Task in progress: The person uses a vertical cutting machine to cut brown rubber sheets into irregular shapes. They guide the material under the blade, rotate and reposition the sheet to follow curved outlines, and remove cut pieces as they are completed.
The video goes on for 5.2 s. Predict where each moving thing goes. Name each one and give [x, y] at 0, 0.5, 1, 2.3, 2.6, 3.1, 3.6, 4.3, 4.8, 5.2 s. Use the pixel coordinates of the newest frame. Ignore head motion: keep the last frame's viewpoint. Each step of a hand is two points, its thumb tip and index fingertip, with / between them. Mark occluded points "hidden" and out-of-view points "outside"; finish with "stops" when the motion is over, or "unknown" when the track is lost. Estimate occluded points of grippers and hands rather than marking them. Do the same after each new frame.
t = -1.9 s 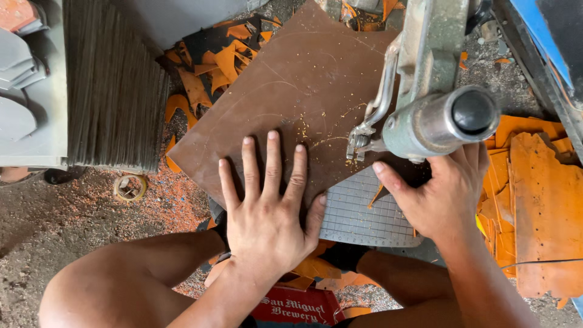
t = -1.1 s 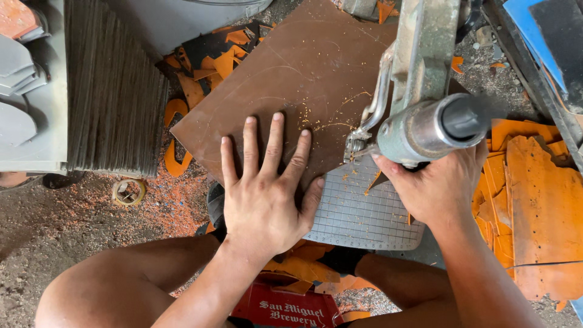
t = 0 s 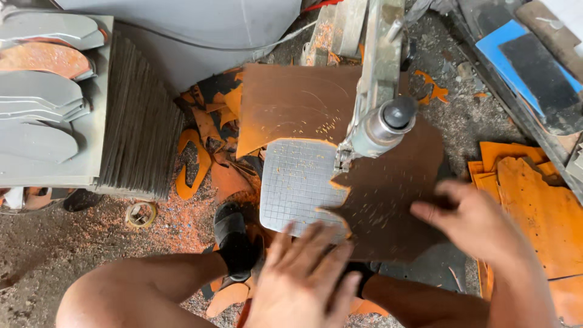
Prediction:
brown rubber sheet: [369, 159] [359, 207] [343, 220] [337, 214] [333, 202] [331, 190] [322, 181] [323, 166] [321, 163] [323, 158]
left hand: [353, 279]/[343, 247] [353, 299]/[348, 229] [305, 292]/[318, 226] [292, 251]/[316, 201] [273, 255]/[307, 201] [280, 184]/[283, 139] [387, 271]/[315, 204] [364, 262]/[313, 184] [364, 255]/[315, 178] [366, 252]/[318, 173]
right hand: [411, 207]/[426, 203] [453, 203]/[454, 174] [373, 209]/[390, 154] [368, 188]/[390, 143] [371, 185]/[400, 139] [375, 236]/[401, 173] [361, 211]/[400, 166] [355, 206]/[398, 160] [357, 203]/[398, 158] [359, 197]/[400, 155]

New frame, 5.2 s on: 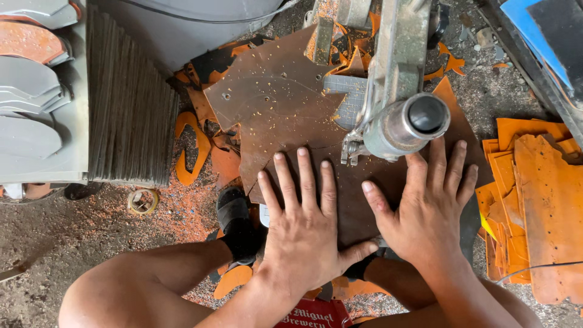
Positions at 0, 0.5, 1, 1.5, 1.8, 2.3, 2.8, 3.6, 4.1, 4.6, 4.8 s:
brown rubber sheet: [328, 146] [338, 144] [350, 161] [348, 159] [349, 161] [345, 154] [347, 146] [345, 155] [345, 149] [343, 140] [343, 138]
left hand: [374, 247]/[322, 163] [341, 244]/[321, 146] [333, 197]/[300, 133] [373, 297]/[318, 215] [350, 298]/[304, 224] [359, 293]/[316, 215] [355, 283]/[316, 202] [323, 266]/[313, 231] [325, 261]/[316, 226] [335, 260]/[326, 226] [338, 254]/[329, 223]
right hand: [367, 187]/[413, 142] [399, 181]/[428, 150] [396, 250]/[417, 201] [396, 285]/[398, 227] [383, 289]/[383, 239] [385, 280]/[388, 240] [380, 273]/[388, 232] [373, 292]/[380, 261] [375, 283]/[381, 251] [388, 273]/[390, 245] [392, 271]/[393, 244]

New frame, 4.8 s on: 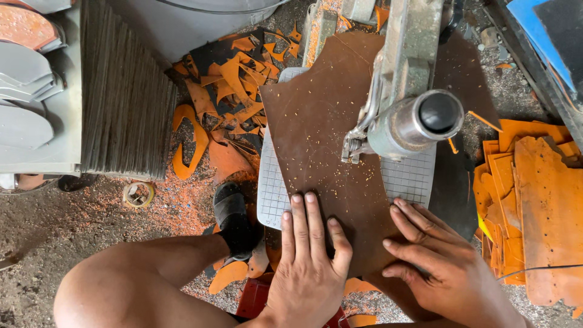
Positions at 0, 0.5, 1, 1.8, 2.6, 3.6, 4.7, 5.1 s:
brown rubber sheet: [344, 135] [347, 129] [348, 122] [356, 111] [355, 112] [359, 98] [445, 85] [463, 78]
left hand: [335, 253]/[327, 221] [334, 246]/[329, 215] [334, 239]/[332, 204] [355, 256]/[334, 187] [318, 236]/[302, 184] [320, 214]/[309, 158] [316, 176]/[321, 121] [317, 167]/[334, 110]
right hand: [389, 271]/[391, 244] [387, 262]/[390, 237] [388, 253]/[391, 228] [377, 244]/[386, 218] [358, 242]/[371, 217] [359, 221]/[373, 196] [349, 195]/[372, 174] [361, 188]/[375, 170]

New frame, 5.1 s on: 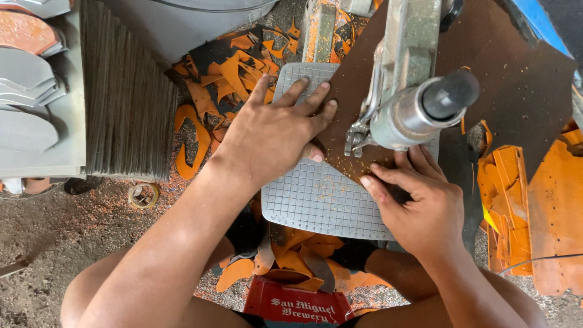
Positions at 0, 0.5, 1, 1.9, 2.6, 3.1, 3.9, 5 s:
brown rubber sheet: [465, 68] [472, 91] [483, 119] [492, 151] [494, 171] [480, 208] [428, 250] [398, 255]
left hand: [320, 163]/[335, 104] [320, 145]/[347, 94] [326, 135]/[362, 89] [346, 110]/[372, 82] [355, 105]/[369, 72] [348, 183]/[340, 166] [333, 162]/[334, 156] [336, 138]/[334, 119]
right hand: [364, 182]/[377, 163] [371, 200]/[378, 166] [374, 204]/[379, 169] [376, 177]/[392, 164] [371, 183]/[397, 119] [362, 180]/[396, 116] [382, 191]/[393, 142] [371, 178]/[392, 141]

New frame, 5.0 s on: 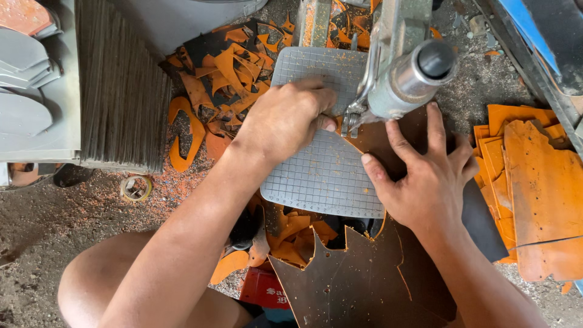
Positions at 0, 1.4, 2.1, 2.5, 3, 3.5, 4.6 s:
brown rubber sheet: [392, 237] [410, 153] [418, 105] [353, 69] [348, 65] [349, 58] [347, 64]
oval cut rubber piece: [383, 148] [318, 259] hidden hidden hidden hidden hidden
left hand: [332, 123]/[330, 105] [276, 196]/[271, 179] [293, 195]/[291, 164] [328, 205]/[311, 174] [333, 186]/[314, 156] [332, 180]/[315, 148] [337, 192]/[317, 161]
right hand: [366, 164]/[386, 128] [352, 270]/[345, 246] [384, 223]/[400, 193] [380, 207]/[369, 196] [375, 187]/[377, 178] [375, 184]/[375, 175] [382, 195]/[379, 185]

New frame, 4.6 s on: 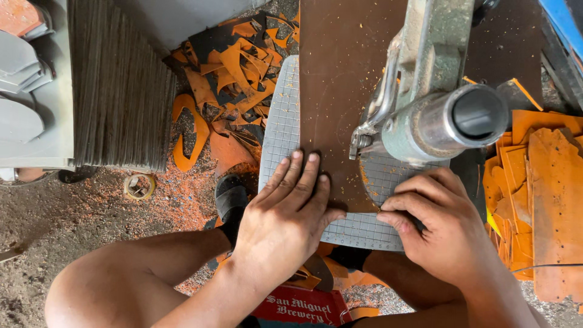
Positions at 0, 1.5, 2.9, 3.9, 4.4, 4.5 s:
brown rubber sheet: [360, 73] [367, 64] [326, 49] [323, 27] [333, 18] [333, 12]
left hand: [342, 213]/[322, 179] [338, 184]/[327, 146] [320, 183]/[324, 146] [331, 190]/[315, 114] [335, 160]/[323, 94] [335, 157]/[328, 94]
right hand: [391, 217]/[389, 207] [379, 191]/[386, 179] [393, 157]/[398, 144] [402, 160]/[402, 143] [402, 148]/[400, 131] [400, 144]/[399, 128]

